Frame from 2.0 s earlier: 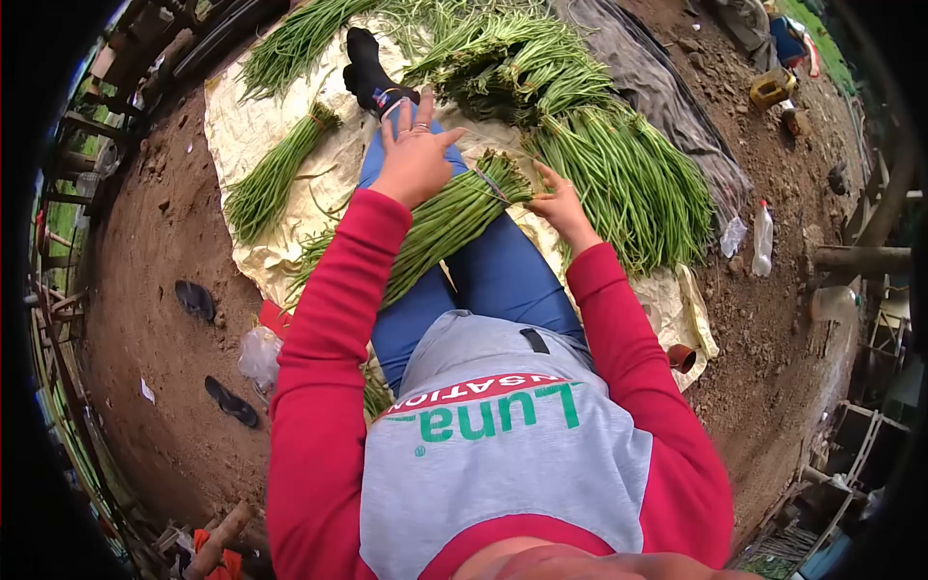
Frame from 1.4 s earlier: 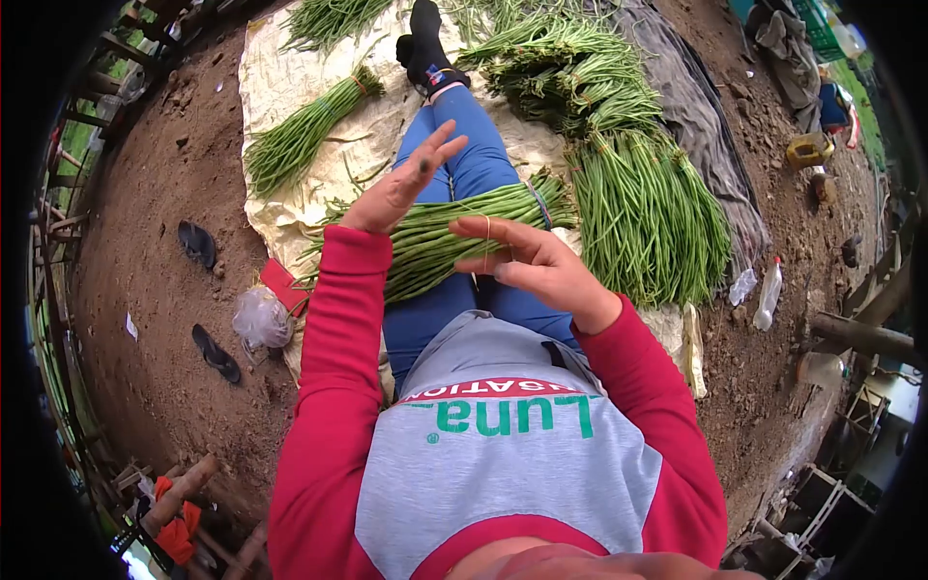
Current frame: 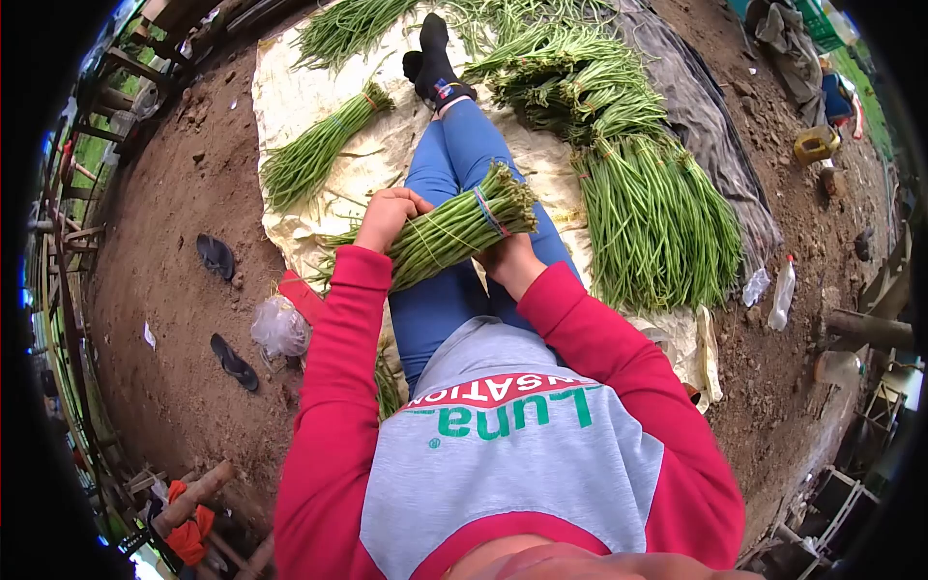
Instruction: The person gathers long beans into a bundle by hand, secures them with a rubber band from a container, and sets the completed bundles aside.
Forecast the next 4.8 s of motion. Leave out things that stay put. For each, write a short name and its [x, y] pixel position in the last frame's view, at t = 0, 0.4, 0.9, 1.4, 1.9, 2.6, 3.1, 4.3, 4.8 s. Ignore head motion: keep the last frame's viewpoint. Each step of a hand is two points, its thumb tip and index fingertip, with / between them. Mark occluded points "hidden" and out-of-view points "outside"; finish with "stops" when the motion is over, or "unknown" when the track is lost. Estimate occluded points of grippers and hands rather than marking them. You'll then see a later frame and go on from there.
long bean bundle with blue and red bands: [439, 236] [449, 234] [412, 202] [471, 278] [405, 225] [482, 188] [466, 182] [311, 138] [346, 158]
yellow rubber band: [428, 246] [460, 234] [426, 187] [464, 188] [424, 197] [479, 153] [463, 161] hidden [356, 147]
left hand: [414, 213]/[432, 206] [457, 277]/[448, 196] [434, 271]/[359, 147] [446, 300]/[391, 279] [441, 322]/[429, 188] [460, 247]/[457, 216] [429, 217]/[429, 203] [331, 157]/[322, 110] [338, 181]/[328, 154]
right hand: [491, 197]/[470, 200] [499, 207]/[475, 201] [395, 158]/[410, 29] [467, 303]/outside [334, 353]/outside [434, 78]/outside [410, 96]/[506, 14] [507, 220]/[510, 189] [500, 196]/[501, 178]

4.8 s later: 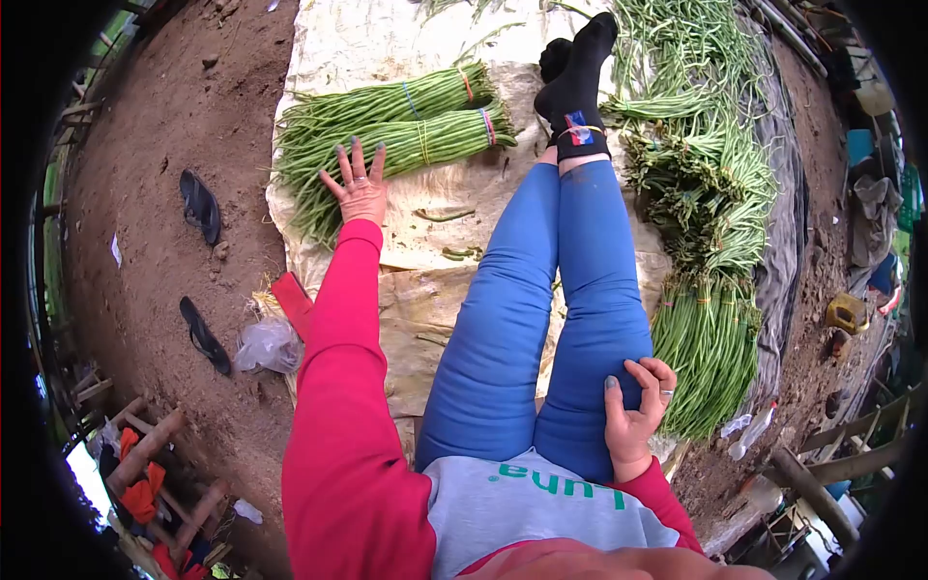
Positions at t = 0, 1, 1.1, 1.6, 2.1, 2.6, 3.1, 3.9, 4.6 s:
long bean bundle with blue and red bands: [403, 149] [384, 146] stops
long bean bundle with orange and green bands: hidden [737, 382] [740, 383] [749, 369] [745, 397] [728, 531] outside [538, 460] [569, 434]
small bunch of long beans: hidden hidden hidden hidden hidden hidden hidden [748, 440] [740, 354]
left hand: [383, 178]/[383, 142] [388, 327]/[375, 297] [373, 336]/[364, 309] [397, 335]/[396, 309] [564, 396]/[578, 375] [760, 513]/[769, 493] [758, 563]/[775, 551] [466, 416]/[456, 371] [486, 388]/[479, 386]
right hand: [614, 382]/[627, 365] [727, 328]/[752, 329] [739, 332]/[765, 335] [732, 335]/[763, 328] [737, 393]/[759, 386] [747, 504]/[772, 479] [765, 568]/[800, 544] [464, 446]/[473, 341] [727, 315]/[733, 312]

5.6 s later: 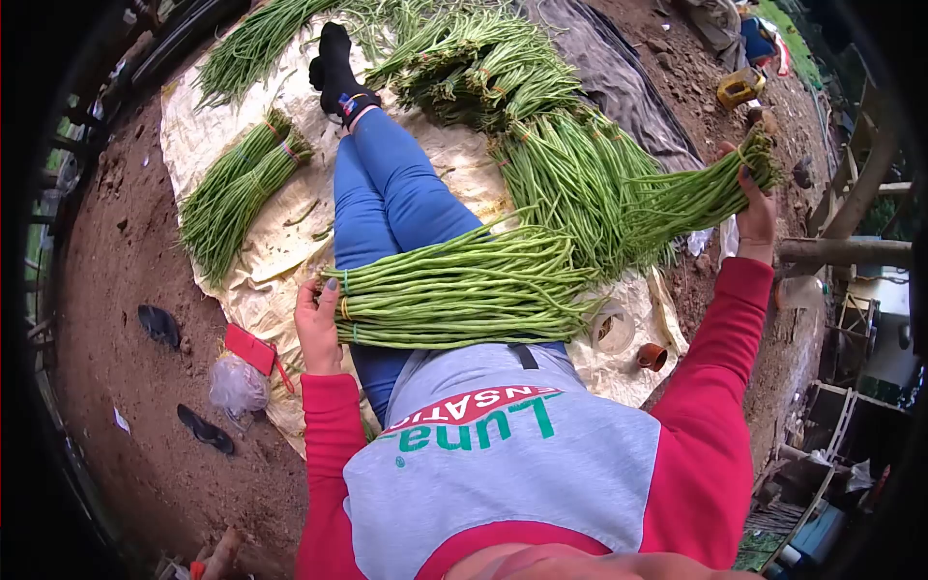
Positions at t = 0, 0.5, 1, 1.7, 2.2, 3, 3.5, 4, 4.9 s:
long bean bundle with orange and green bands: [457, 294] [402, 310] [394, 297] [238, 251] [279, 289] [411, 257] [435, 259] [434, 259] [378, 273]
small bunch of long beans: [696, 196] [368, 252] [377, 245] hidden hidden hidden hidden hidden hidden
thin tan rubber band: hidden hidden hidden hidden hidden hidden hidden [605, 328] [465, 270]
left hand: [331, 282]/[329, 275] [314, 291]/[318, 287] [373, 349]/[361, 317] [298, 272]/[219, 181] [386, 254]/[368, 157] [462, 269]/[455, 209] [461, 269]/[461, 205] [462, 272]/[462, 207] [481, 268]/[478, 218]
right hand: [738, 166]/[732, 146] [334, 275]/[329, 244] [336, 287]/[334, 258] [154, 226]/[172, 182] [460, 170]/[400, 157] [541, 198]/[525, 182] [604, 332]/[603, 332] [607, 332]/[610, 328] [476, 303]/[478, 171]

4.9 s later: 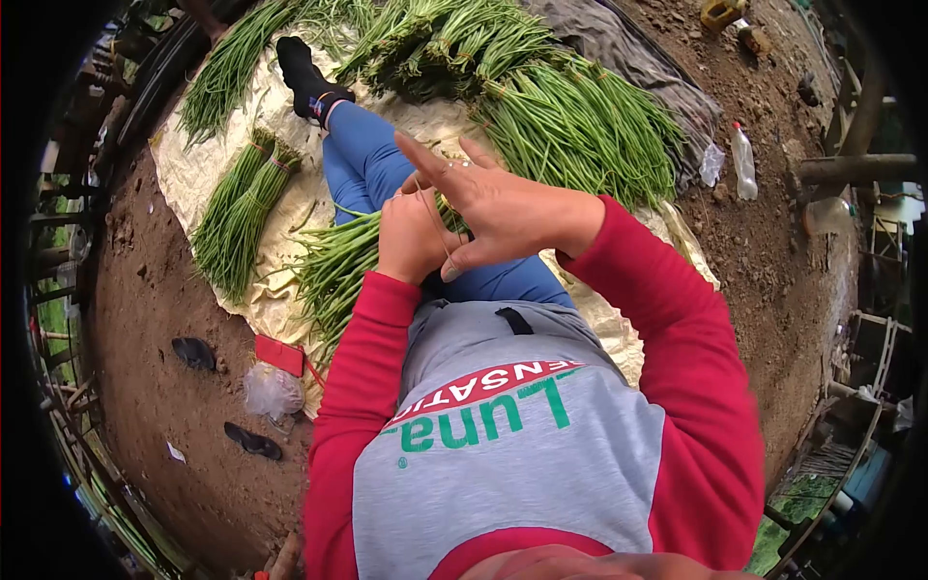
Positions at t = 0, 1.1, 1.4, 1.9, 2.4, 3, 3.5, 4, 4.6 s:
long bean bundle with orange and green bands: [362, 254] [375, 231] [354, 253] [375, 256] [399, 291] [393, 298] [171, 327] [188, 323] [269, 181]
thin tan rubber band: [438, 232] [432, 222] [410, 228] [431, 215] hidden hidden [132, 295] [114, 185] hidden
left hand: [465, 229]/[451, 180] [470, 212]/[441, 157] [438, 208]/[414, 180] [410, 205]/[410, 214] [399, 271]/[388, 240] [432, 346]/[396, 287] [162, 344]/[121, 304] unknown
right hand: [448, 262]/[409, 130] [438, 264]/[435, 250] [374, 230]/[402, 203] [477, 167]/[453, 178] [412, 240]/[426, 256] [416, 273]/[402, 268] unknown

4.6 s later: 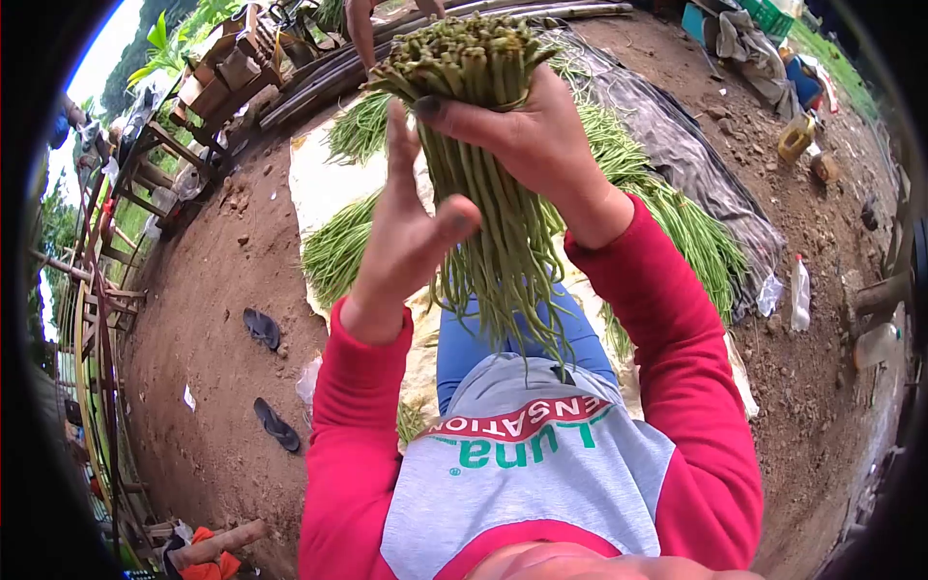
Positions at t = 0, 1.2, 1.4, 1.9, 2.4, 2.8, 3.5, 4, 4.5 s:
long bean bundle with orange and green bands: [486, 188] [534, 142] [514, 165] [463, 179] [395, 191] [495, 267] [509, 267] [513, 270] [499, 257]
thin tan rubber band: hidden hidden hidden hidden [391, 193] [531, 238] [541, 245] [543, 248] [544, 236]
yellow rubber band: hidden hidden hidden hidden hidden hidden hidden [681, 369] [554, 283]
left hand: [454, 184]/[383, 96] [403, 277]/[372, 208] [452, 223]/[369, 112] [541, 218]/[439, 131] [415, 224]/[352, 160] [508, 290]/[494, 235] [512, 291]/[505, 238] [512, 299]/[500, 231] [540, 311]/[544, 256]
right hand: [419, 130]/[426, 72] [503, 37]/outside [471, 71]/outside [382, 157]/outside [437, 124]/[381, 139] [529, 232]/[513, 234] [664, 376]/[665, 373] [682, 372]/[681, 370] [571, 294]/[569, 282]

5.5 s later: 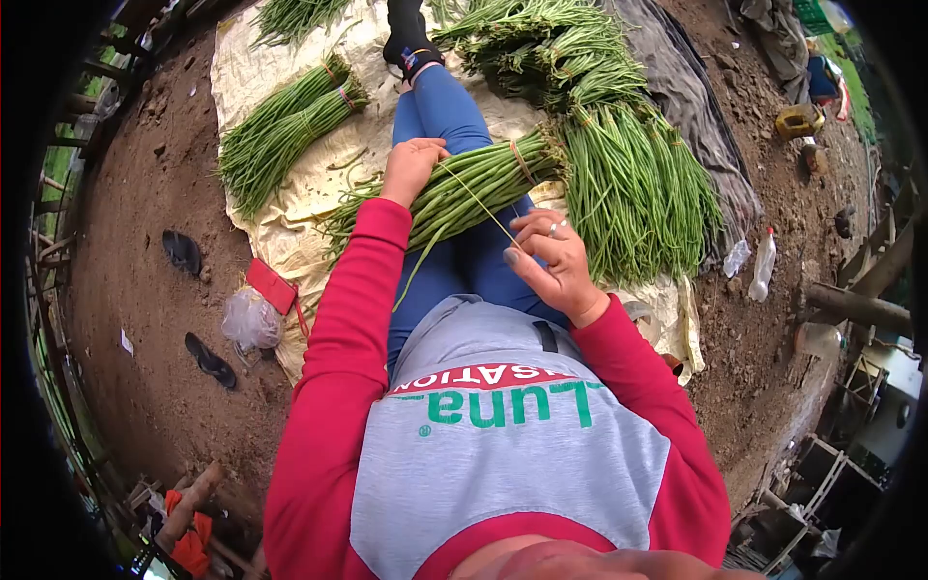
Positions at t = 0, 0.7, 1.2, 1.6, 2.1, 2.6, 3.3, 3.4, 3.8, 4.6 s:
long bean bundle with orange and green bands: [452, 196] [426, 208] [452, 200] [410, 244] [394, 218] [412, 203] [389, 176] [404, 172] [436, 142] [422, 166]
clear plastic rubber band container: [635, 316] [635, 316] [635, 316] [635, 316] [635, 316] [620, 290] [541, 141] [541, 141] hidden hidden
thin tan rubber band: [522, 162] [518, 168] [515, 173] [445, 238] [416, 187] [438, 181] [404, 147] [430, 146] hidden hidden
yellow rubber band: [478, 203] hidden hidden [401, 180] [394, 223] [410, 206] [382, 190] [397, 190] [438, 171] [416, 236]
left hand: [439, 155]/[447, 157] [482, 197]/[467, 161] [467, 154]/[445, 180] [369, 195]/[375, 187] [414, 253]/[381, 172] [427, 230]/[406, 173] [418, 204]/[382, 148] [431, 208]/[390, 133] [446, 214]/[421, 154] [415, 235]/[384, 187]
right hand: [512, 249]/[520, 248] [452, 170]/[474, 150] [608, 141]/[556, 131] [465, 162]/[449, 192] [614, 305]/[658, 275] [612, 311]/[623, 312] [483, 187]/[501, 117] [465, 182]/[477, 83] [448, 59]/outside [410, 34]/outside

